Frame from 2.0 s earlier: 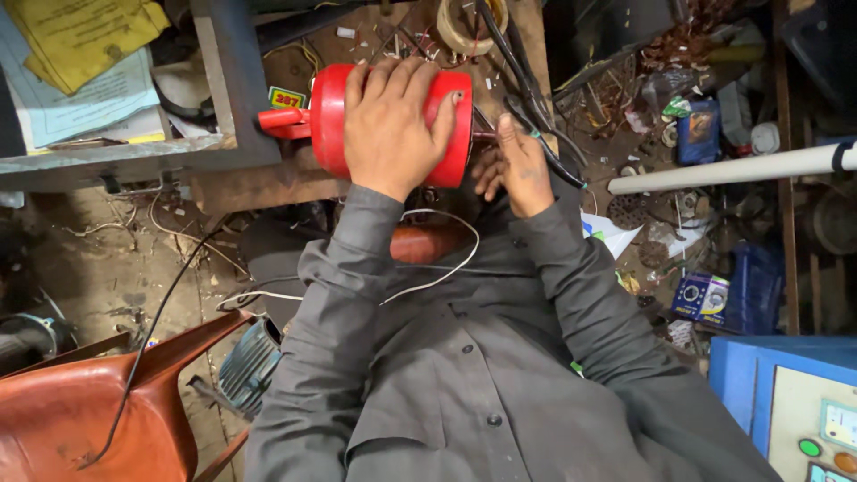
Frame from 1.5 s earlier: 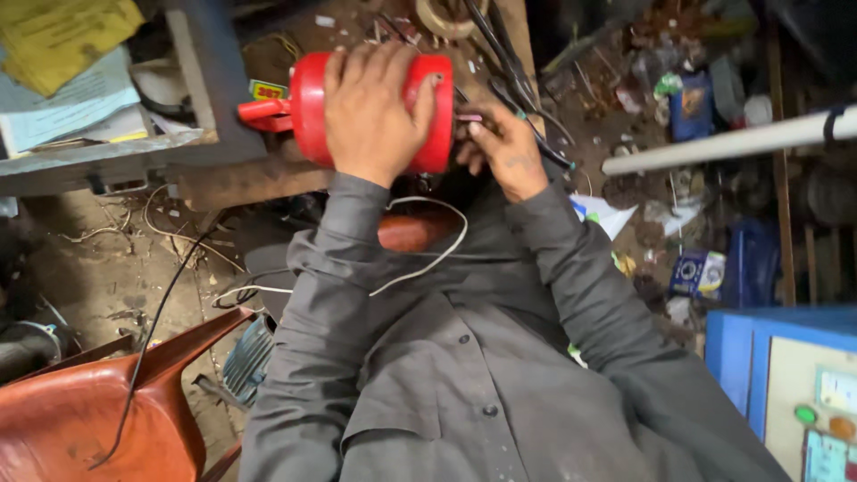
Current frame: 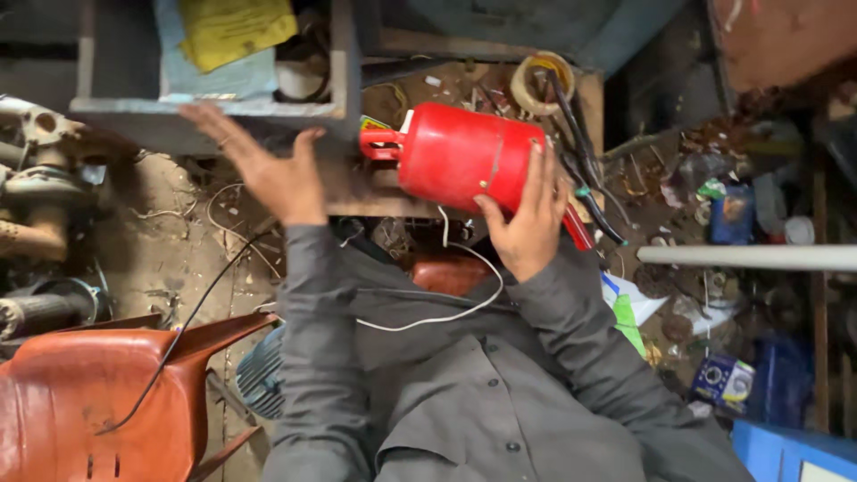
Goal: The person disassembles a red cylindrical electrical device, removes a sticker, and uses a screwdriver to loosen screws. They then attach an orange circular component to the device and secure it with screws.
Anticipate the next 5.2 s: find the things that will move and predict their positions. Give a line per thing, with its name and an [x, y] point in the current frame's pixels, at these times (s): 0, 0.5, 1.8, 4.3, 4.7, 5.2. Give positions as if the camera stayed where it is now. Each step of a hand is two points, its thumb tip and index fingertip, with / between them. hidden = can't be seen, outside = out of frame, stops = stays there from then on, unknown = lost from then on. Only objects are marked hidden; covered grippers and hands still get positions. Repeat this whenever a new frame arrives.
red cylindrical electric motor: [471, 161] [484, 158] [408, 263] [353, 330] [324, 346] [322, 372]
orange disc with metal brackets: hidden hidden hidden hidden [713, 321] [543, 237]
grey metal drawer: [214, 74] [264, 37] [258, 46] [258, 46] [258, 46] hidden
left hand: [316, 130]/[192, 111] [324, 46]/[225, 3] [350, 252]/[331, 231] [359, 373]/[313, 277] [335, 376]/[267, 308] [350, 412]/[310, 343]
right hand: [479, 198]/[539, 149] [490, 195]/[551, 145] [447, 335]/[504, 227] unknown

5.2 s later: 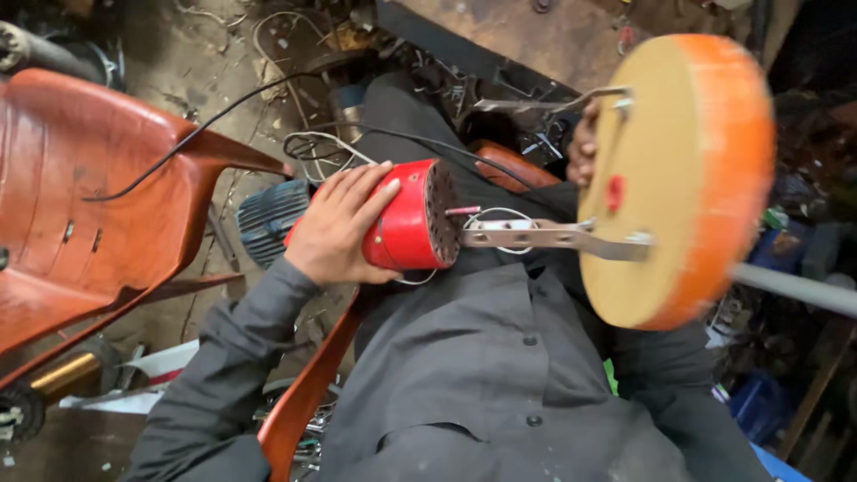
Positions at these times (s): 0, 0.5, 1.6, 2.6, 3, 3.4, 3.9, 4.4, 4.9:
red cylindrical electric motor: [388, 217] [378, 179] [362, 187] [360, 180] [422, 186] [484, 218] [470, 225] [521, 190] [590, 58]
orange disc with metal brackets: [676, 181] [541, 113] [425, 137] [383, 98] [426, 70] [508, 107] [474, 120] [590, 76] [724, 1]
left hand: [395, 271]/[395, 178] [380, 236]/[356, 128] [371, 224]/[345, 125] [318, 162]/[326, 113] [359, 163]/[382, 109] [434, 179]/[442, 119] [458, 224]/[431, 152] [530, 156]/[504, 66] [634, 53]/outside
right hand: [602, 136]/[576, 133] [565, 107]/[542, 115] [476, 133]/[453, 149] [460, 96]/[441, 125] [560, 49]/[503, 96] [534, 204]/[591, 124] [516, 194]/[523, 168] [603, 159]/[602, 133] [672, 77]/[682, 57]

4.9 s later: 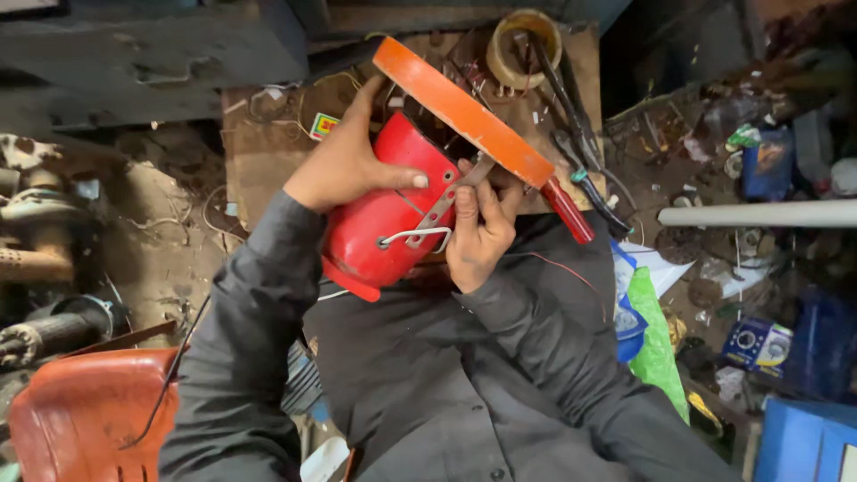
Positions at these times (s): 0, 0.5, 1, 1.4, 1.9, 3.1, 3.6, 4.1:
red cylindrical electric motor: [391, 204] [382, 217] [385, 214] [388, 208] [408, 208] [403, 210] [405, 208] [408, 201]
orange disc with metal brackets: [463, 112] [452, 116] [463, 107] [488, 99] [467, 92] [475, 105] [495, 102] [520, 104]
left hand: [422, 183]/[378, 70] [450, 226]/[401, 122] [438, 209]/[423, 138] [454, 202]/[454, 141] [443, 173]/[443, 131] [443, 210]/[418, 132] [452, 211]/[411, 137] [452, 210]/[426, 134]
right hand: [462, 187]/[465, 163] [453, 188]/[453, 169] [454, 174]/[454, 169] [467, 163]/[472, 168] [476, 172]/[471, 156] [455, 155]/[436, 145] [460, 135]/[444, 143] [470, 131]/[454, 140]

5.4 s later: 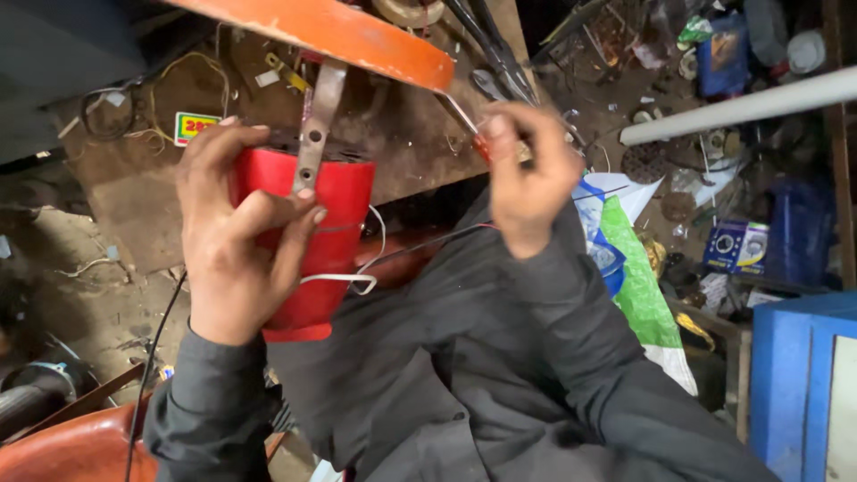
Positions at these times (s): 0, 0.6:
red cylindrical electric motor: [301, 234] [269, 222]
orange disc with metal brackets: [321, 33] [171, 3]
left hand: [316, 205]/[293, 211] [240, 190]/[218, 203]
right hand: [472, 119]/[483, 94] [286, 37]/outside

